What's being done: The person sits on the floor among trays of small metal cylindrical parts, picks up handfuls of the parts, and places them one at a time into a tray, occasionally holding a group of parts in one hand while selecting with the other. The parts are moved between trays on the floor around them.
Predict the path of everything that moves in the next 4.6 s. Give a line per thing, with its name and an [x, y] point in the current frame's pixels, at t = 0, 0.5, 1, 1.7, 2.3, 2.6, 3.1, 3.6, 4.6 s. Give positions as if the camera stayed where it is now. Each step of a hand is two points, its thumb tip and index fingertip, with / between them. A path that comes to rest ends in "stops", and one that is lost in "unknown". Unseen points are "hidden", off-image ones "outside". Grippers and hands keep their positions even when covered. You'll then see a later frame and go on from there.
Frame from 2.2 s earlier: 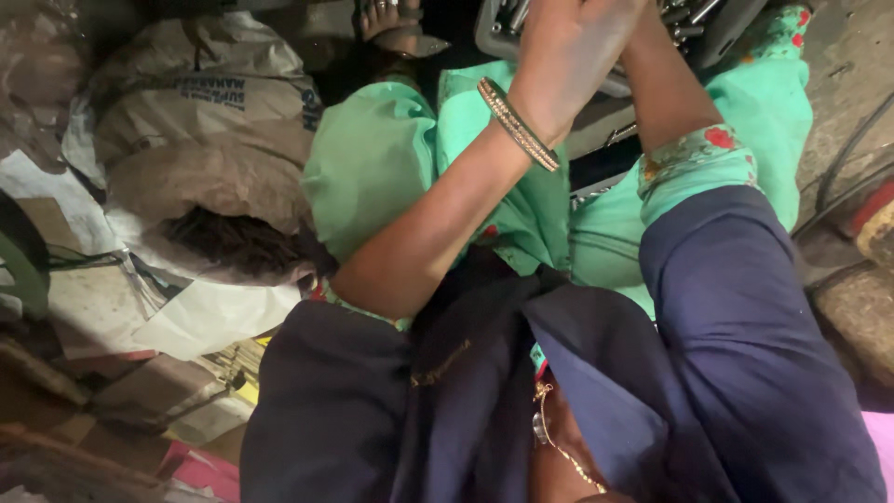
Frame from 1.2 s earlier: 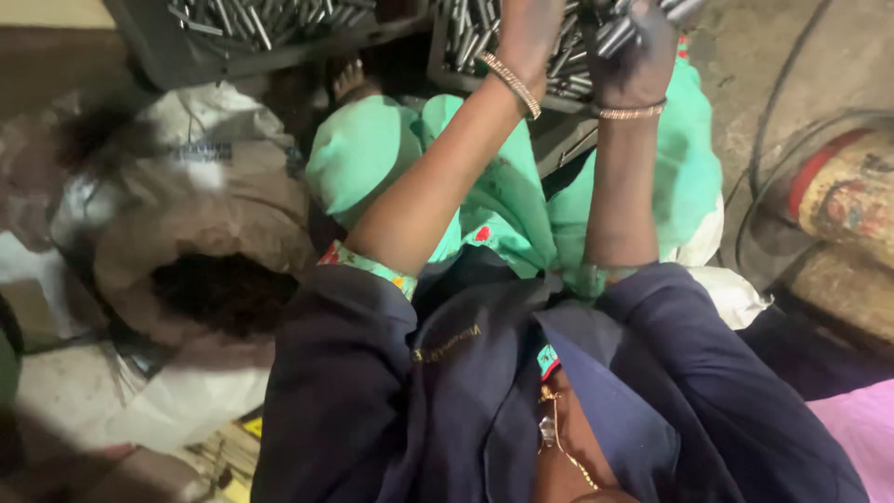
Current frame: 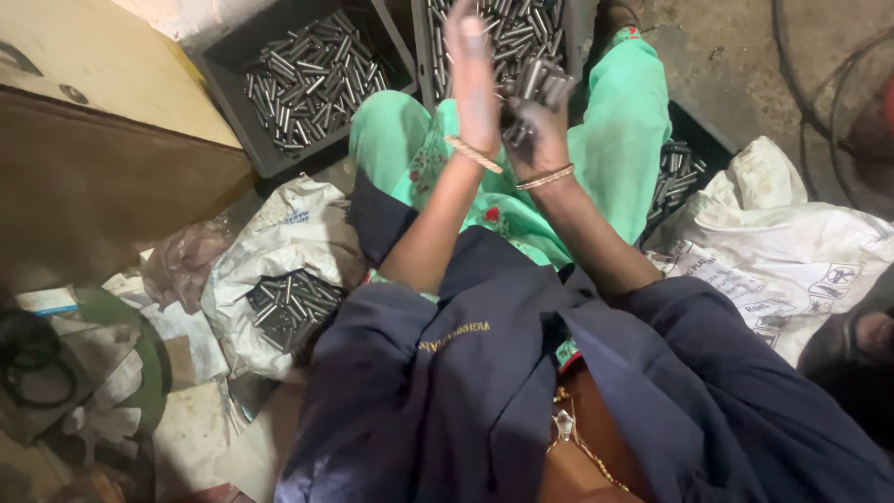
handful of hollow metal cylinders: [538, 92] [544, 103] [536, 112] [532, 138] [521, 156] [627, 104] outside outside outside
left hand: [468, 28]/outside [449, 64]/[513, 31] [444, 70]/[512, 35] [438, 76]/[500, 27] [432, 85]/[497, 40] [442, 62]/[484, 32] [413, 32]/[430, 28] [398, 46]/[412, 42] [397, 50]/[403, 45]
right hand: [516, 102]/[532, 66] [491, 124]/[571, 48] [485, 128]/[591, 59] [490, 134]/[563, 98] [480, 145]/[548, 117] [623, 90]/[606, 58] outside outside outside

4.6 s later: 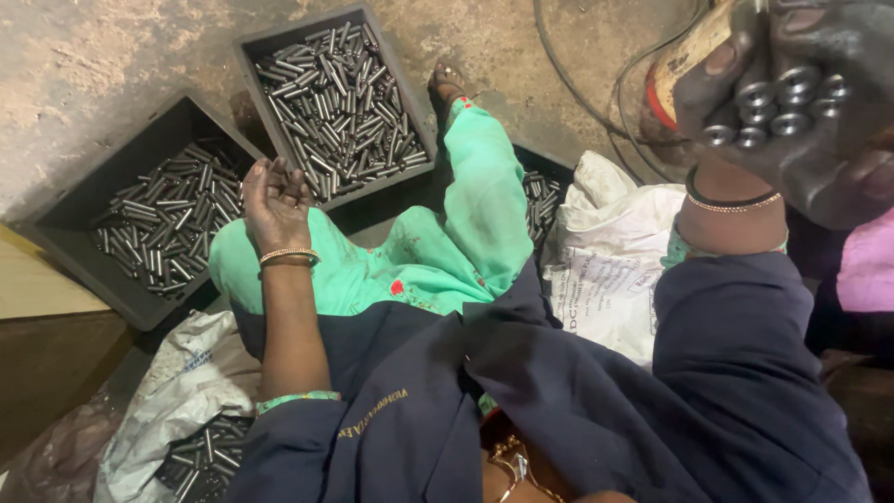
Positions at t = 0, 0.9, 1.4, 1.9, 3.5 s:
handful of hollow metal cylinders: [775, 106] [763, 130] [747, 78] [716, 68] [366, 103]
right hand: [739, 68]/[811, 35] [733, 68]/[779, 56] [724, 47]/[758, 35] [706, 65]/[705, 55] [351, 61]/[356, 62]

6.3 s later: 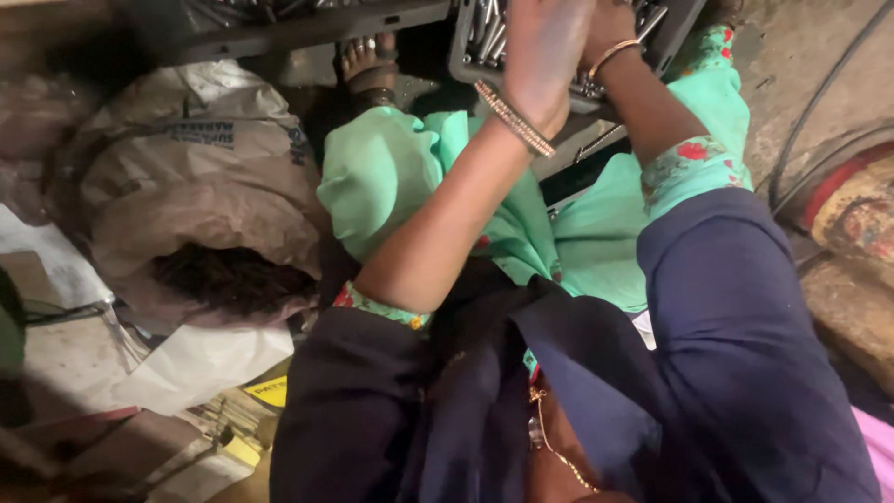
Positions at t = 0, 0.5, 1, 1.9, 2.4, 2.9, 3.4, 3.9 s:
handful of hollow metal cylinders: hidden hidden [656, 54] [641, 116] [676, 70] [690, 99] [689, 165] [658, 196]
left hand: outside/[587, 1] outside/[604, 3] [652, 9]/[630, 16] [701, 35]/[682, 47] [664, 6]/[687, 55] outside/[691, 52] [616, 43]/[702, 81] [609, 44]/[695, 51]

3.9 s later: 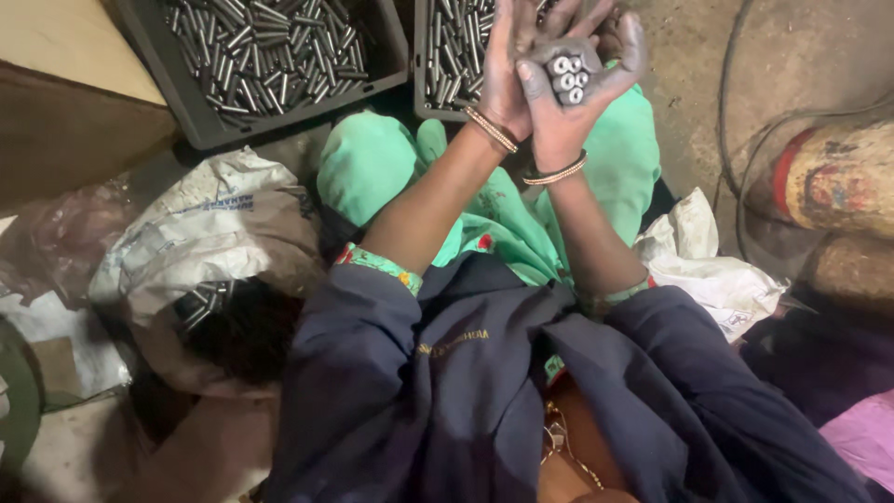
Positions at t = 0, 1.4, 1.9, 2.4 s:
handful of hollow metal cylinders: [568, 78] hidden hidden outside
left hand: [498, 0]/outside outside outside outside

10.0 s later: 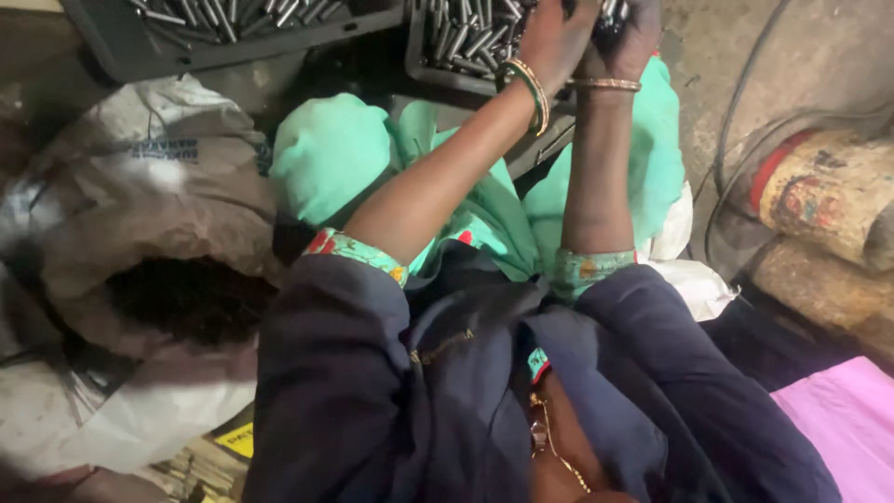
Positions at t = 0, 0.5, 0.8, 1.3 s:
handful of hollow metal cylinders: [608, 17] [639, 9] [592, 9] [599, 36]
left hand: outside [600, 14]/outside [599, 46]/[599, 3] [586, 38]/outside

